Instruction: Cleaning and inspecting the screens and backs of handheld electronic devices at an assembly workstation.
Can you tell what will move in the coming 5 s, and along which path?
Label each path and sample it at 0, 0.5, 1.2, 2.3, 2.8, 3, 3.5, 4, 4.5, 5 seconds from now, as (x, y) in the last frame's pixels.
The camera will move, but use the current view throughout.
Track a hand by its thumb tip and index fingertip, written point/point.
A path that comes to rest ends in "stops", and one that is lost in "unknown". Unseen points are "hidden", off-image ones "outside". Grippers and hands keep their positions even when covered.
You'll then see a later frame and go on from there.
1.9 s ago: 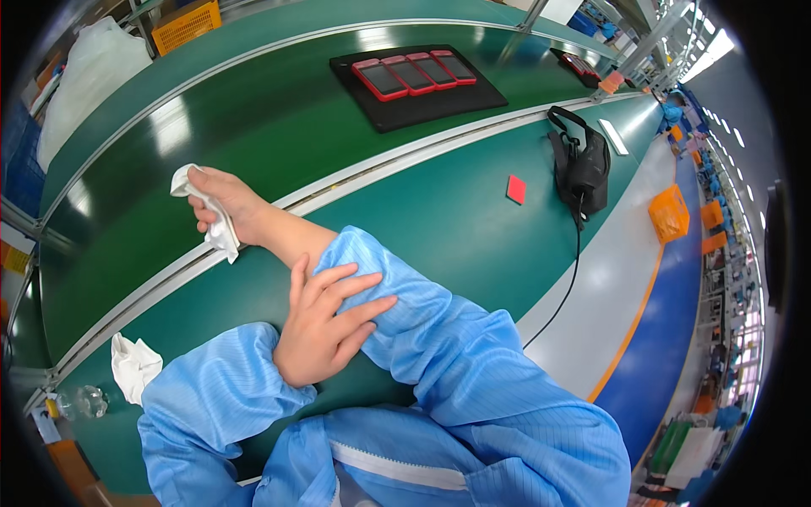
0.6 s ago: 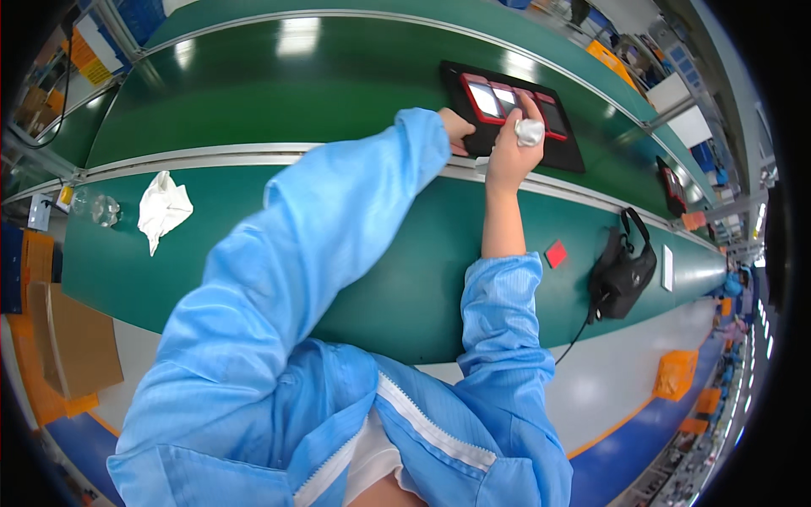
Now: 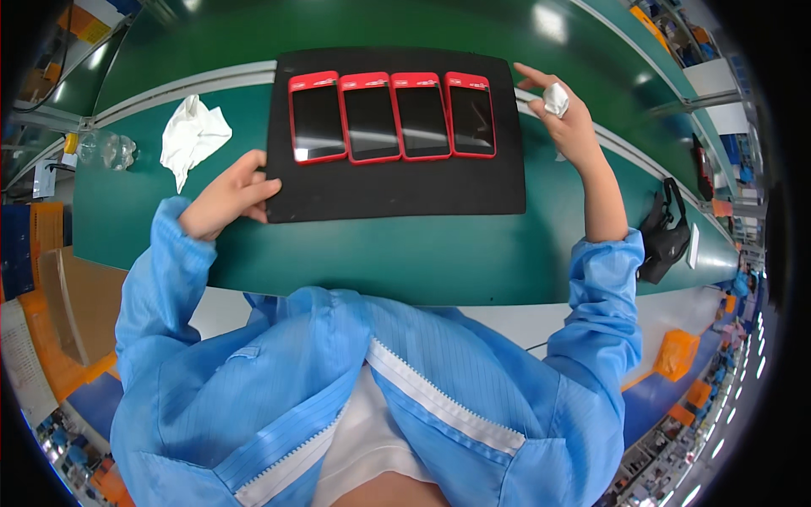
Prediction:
black foam mat: (397, 137) (359, 159) stops
red handheld device: (317, 118) (275, 136) (321, 130) (354, 133) (371, 174) (366, 190) (387, 197) (399, 190) (378, 186) (375, 175)
red handheld device: (370, 118) (326, 142) (326, 142) (349, 191) (368, 150) (370, 168) (389, 171) (398, 164) (380, 164) (376, 160)
red handheld device: (421, 117) (379, 144) (379, 144) hidden (373, 122) (378, 138) (399, 139) (408, 135) (390, 144) (381, 141)
red handheld device: (470, 115) (428, 143) (381, 140) hidden (378, 95) (376, 105) (395, 105) (406, 102) (400, 117) (389, 116)
small white wiping cloth: (555, 101) (460, 151) (440, 141) (401, 210) (428, 169) (440, 151) (469, 108) (466, 147) (420, 146) (433, 185)
left hand: (277, 184)/(278, 169) (265, 191)/(270, 82) (297, 181)/(273, 85) (364, 120)/(372, 106) (369, 189)/(363, 93) (380, 210)/(380, 108) (388, 213)/(392, 110) (387, 181)/(402, 120) (342, 196)/(383, 93) (355, 204)/(383, 80)
right hand: (523, 99)/(518, 66) (451, 198)/(424, 99) (415, 172)/(426, 90) (360, 114)/(384, 120) (413, 188)/(434, 65) (408, 167)/(424, 82) (488, 123)/(507, 95) (499, 157)/(490, 150) (407, 158)/(430, 92) (432, 146)/(440, 90)

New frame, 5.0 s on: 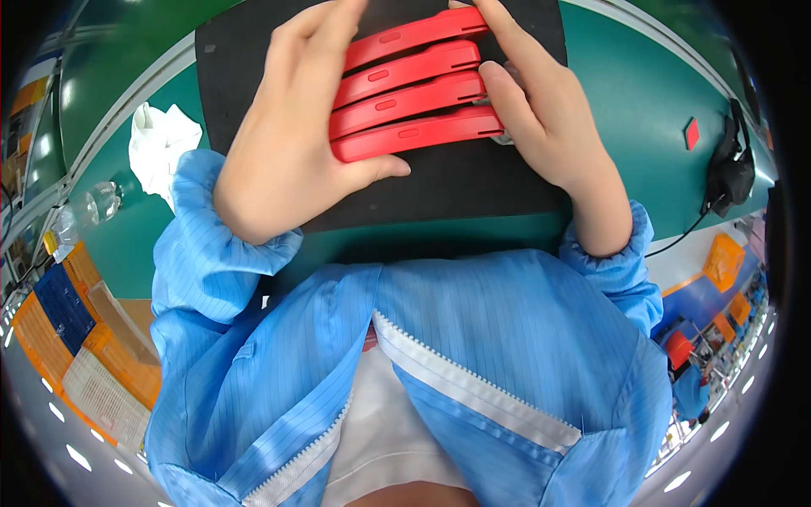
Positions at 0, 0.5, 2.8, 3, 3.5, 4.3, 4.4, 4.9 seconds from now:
red handheld device: (416, 134) (395, 147) (440, 178) (399, 190) (388, 141) (252, 108) stops
red handheld device: (408, 103) (392, 119) (439, 139) (414, 167) (411, 117) (403, 137) (413, 130) (408, 162)
red handheld device: (408, 71) (395, 91) (443, 101) (427, 135) (435, 93) (459, 89) (471, 101) (485, 73)
red handheld device: (413, 37) (394, 61) (450, 62) (455, 109) (448, 59) (551, 89) stops
small white wiping cloth: (503, 134) hidden (551, 111) (533, 138) (503, 182) (553, 146) (559, 142) (583, 124)
left hand: (393, 170)/outside (394, 177)/(348, 49) (414, 144)/(433, 42) (347, 128)/(427, 72) (366, 137)/(354, 33) (418, 198)/(386, 26) (420, 175)/(397, 21) (277, 223)/(221, 77)
right hand: (493, 75)/outside (483, 77)/outside (567, 36)/(505, 14) (421, 128)/(433, 51) (455, 108)/(446, 77) (509, 154)/(468, 15) (487, 134)/(417, 26) (571, 117)/(588, 50)

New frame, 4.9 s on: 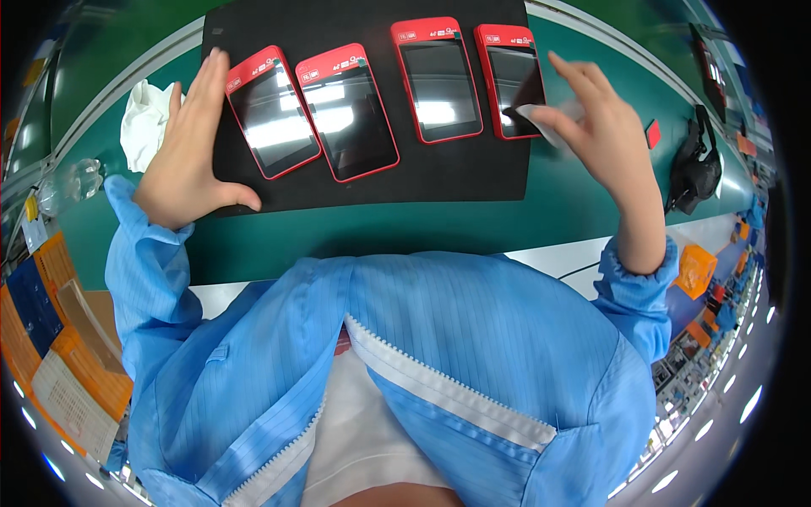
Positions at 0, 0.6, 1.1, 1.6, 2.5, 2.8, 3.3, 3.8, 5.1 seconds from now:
red handheld device: (272, 113) (346, 120) stops
small white wiping cloth: (547, 120) (585, 130) (346, 101) (314, 107) (344, 98) (377, 83) (340, 83) (347, 98) (610, 36)
left hand: (258, 204)/(230, 54) (326, 182)/(305, 56) (313, 76)/(323, 23) (284, 81)/(300, 42) (294, 64)/(317, 36) (284, 68)/(317, 37) (278, 73)/(313, 37) (276, 75)/(318, 36) (276, 68)/(323, 37)
right hand: (536, 115)/(554, 57) (586, 139)/(601, 83) (355, 113)/(327, 75) (345, 133)/(304, 123) (378, 121)/(324, 107) (412, 104)/(353, 85) (373, 99)/(316, 87) (385, 117)/(328, 102) (626, 40)/(618, 6)

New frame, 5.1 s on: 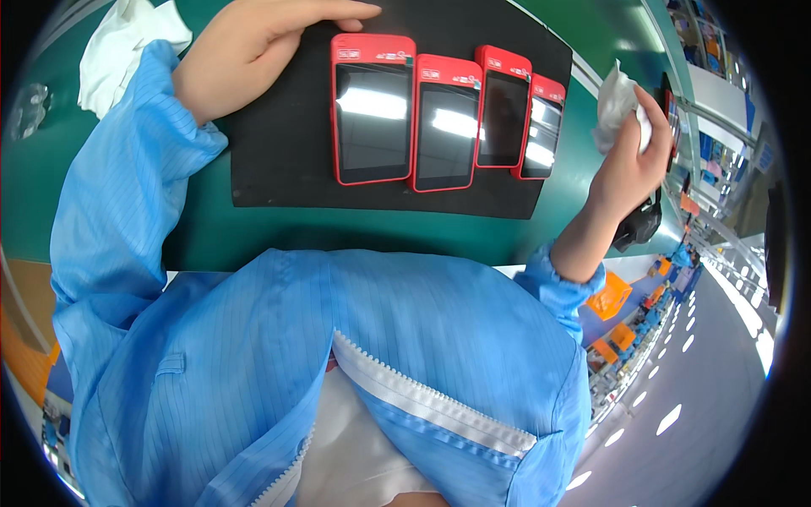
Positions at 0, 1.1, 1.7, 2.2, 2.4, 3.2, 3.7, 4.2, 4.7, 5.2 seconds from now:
black foam mat: (399, 108) (383, 120) (394, 116) (386, 119) stops
red handheld device: (373, 110) (339, 143) (340, 138) (369, 133) (359, 138) (333, 125) (330, 88) (330, 88) (330, 88) (328, 129)
red handheld device: (445, 123) (406, 150) (404, 147) (414, 144) (414, 144) (414, 144) (429, 150) (446, 152) (402, 145) (412, 134)
red handheld device: (503, 108) (471, 128) (470, 128) (476, 124) (476, 124) (476, 124) (471, 132) (480, 140) (458, 123) (467, 120)
red handheld device: (541, 128) (521, 144) (523, 148) (524, 142) (520, 140) (519, 134) (535, 135) stops
small white wiping cloth: (618, 108) (560, 135) (559, 143) (581, 158) (575, 163) (552, 178) (539, 169) (518, 154) (512, 158) (507, 161)
left hand: (304, 27)/(375, 12) (243, 7)/outside (250, 6)/outside (341, 160)/outside (342, 232)/(384, 67) (306, 212)/(321, 69) (394, 205)/(490, 103) (419, 185)/(486, 114) (349, 219)/(395, 92) (306, 213)/(356, 80)
right hand: (630, 116)/(638, 89) (548, 109)/(558, 94) (555, 113)/(568, 95) (533, 161)/(580, 92) (508, 196)/(512, 88) (516, 189)/(539, 128) (467, 185)/(464, 59) (474, 191)/(494, 87) (470, 185)/(487, 121) (428, 218)/(439, 148)

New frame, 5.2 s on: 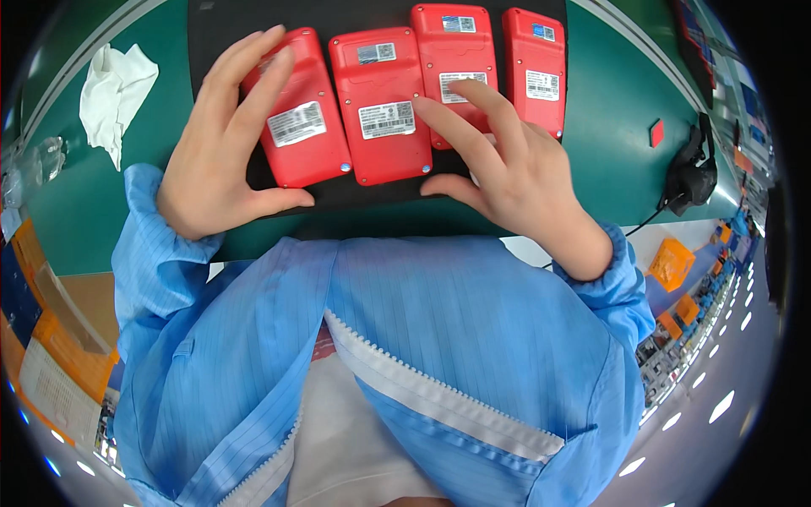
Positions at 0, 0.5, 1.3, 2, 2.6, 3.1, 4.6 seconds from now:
red handheld device: (456, 70) (456, 72) (456, 72) (469, 82) (479, 93) (480, 93) (472, 95)
red handheld device: (536, 74) (536, 74) (536, 74) (538, 77) (548, 94) stops
small white wiping cloth: (503, 107) (497, 112) (648, 14) (590, 15) (631, 36) (640, 46) (632, 40)
left hand: (304, 196)/(301, 56) (224, 27)/outside (211, 33)/outside (226, 34)/outside (166, 33)/outside (186, 26)/outside (175, 34)/(174, 0)
right hand: (436, 186)/(419, 105) (510, 117)/(494, 36) (670, 29)/(674, 12) outside (615, 6)/(618, 3) (629, 12)/(630, 11) (623, 6)/outside

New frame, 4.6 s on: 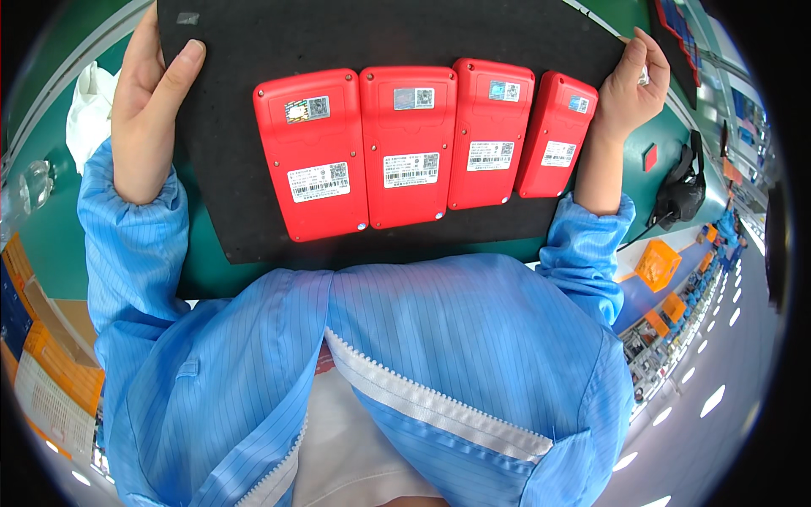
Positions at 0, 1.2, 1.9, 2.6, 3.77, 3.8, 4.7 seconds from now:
black foam mat: (395, 129) (298, 82) hidden hidden hidden hidden hidden
red handheld device: (313, 155) (183, 97) hidden hidden hidden hidden hidden
red handheld device: (408, 146) (256, 95) hidden hidden hidden hidden hidden
red handheld device: (490, 133) (352, 81) hidden hidden hidden hidden hidden
red handheld device: (558, 136) (454, 85) hidden hidden hidden hidden hidden
small white wiping cloth: (642, 77) (533, 11) outside hidden outside outside hidden
left hand: (176, 49)/(174, 7) (110, 45)/(136, 13) unknown
right hand: (638, 43)/(638, 34) outside outside outside outside outside (263, 56)/(242, 29)

